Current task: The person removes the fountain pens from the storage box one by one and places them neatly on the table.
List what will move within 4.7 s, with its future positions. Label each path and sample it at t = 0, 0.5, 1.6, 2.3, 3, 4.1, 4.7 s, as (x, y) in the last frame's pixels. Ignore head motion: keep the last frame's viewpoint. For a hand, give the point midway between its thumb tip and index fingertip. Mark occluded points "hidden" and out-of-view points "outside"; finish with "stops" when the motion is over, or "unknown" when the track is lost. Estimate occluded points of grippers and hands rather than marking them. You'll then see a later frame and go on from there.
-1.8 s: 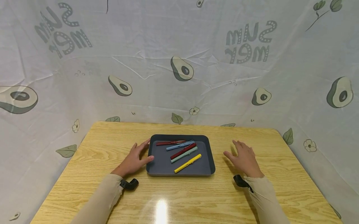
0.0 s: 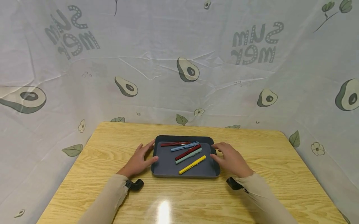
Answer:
yellow fountain pen: (192, 165) (192, 165) (192, 166) (191, 166) (192, 159) (193, 155) (193, 154)
right hand: (214, 152) (207, 155) (205, 158) (206, 162) (208, 156) (209, 154) (210, 153)

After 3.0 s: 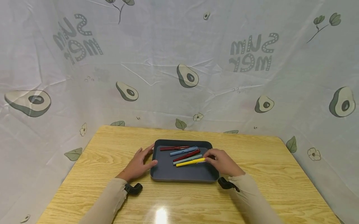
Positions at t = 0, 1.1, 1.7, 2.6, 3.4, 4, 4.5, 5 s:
yellow fountain pen: (191, 162) (192, 159) (192, 158) (193, 156) (200, 150) (205, 148) (222, 149) (230, 152)
right hand: (207, 160) (208, 158) (209, 157) (209, 155) (216, 150) (221, 149) (238, 151) (246, 154)

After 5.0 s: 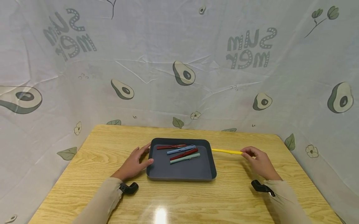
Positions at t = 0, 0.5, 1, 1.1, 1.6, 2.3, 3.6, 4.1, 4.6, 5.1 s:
right hand: (245, 153) (241, 156) (240, 156) (239, 155) (238, 146) (220, 145) (220, 146) (217, 146) (202, 149) (198, 153)

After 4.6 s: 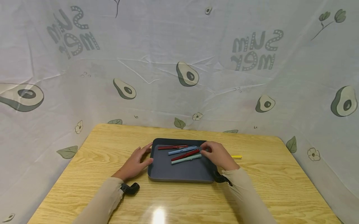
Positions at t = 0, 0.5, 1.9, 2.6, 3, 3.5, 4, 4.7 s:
pale green fountain pen: (186, 159) (186, 159) (184, 158) (192, 153) (197, 151) (202, 150) stops
right hand: (204, 151) (200, 154) (200, 156) (209, 152) (213, 153) (219, 152) stops

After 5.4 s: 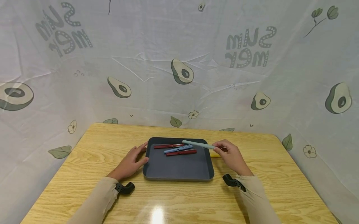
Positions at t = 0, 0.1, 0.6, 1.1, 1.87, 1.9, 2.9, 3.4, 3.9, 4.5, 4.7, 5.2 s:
pale green fountain pen: (199, 144) (199, 144) (201, 144) (207, 142) (216, 140) (216, 140) (224, 145) (225, 147) (225, 148) (224, 150) stops
right hand: (216, 147) (216, 147) (219, 146) (224, 143) (233, 142) (234, 142) (242, 145) (243, 146) (242, 147) (239, 147) (237, 149) (236, 149)

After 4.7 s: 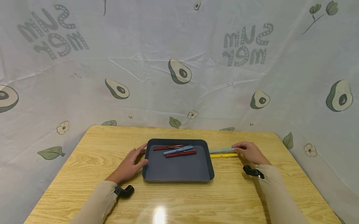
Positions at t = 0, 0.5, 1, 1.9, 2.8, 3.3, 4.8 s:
pale green fountain pen: (223, 151) (223, 150) (222, 150) (218, 158) stops
right hand: (237, 148) (236, 149) (235, 146) (220, 141) (217, 150) (216, 150) (194, 158)

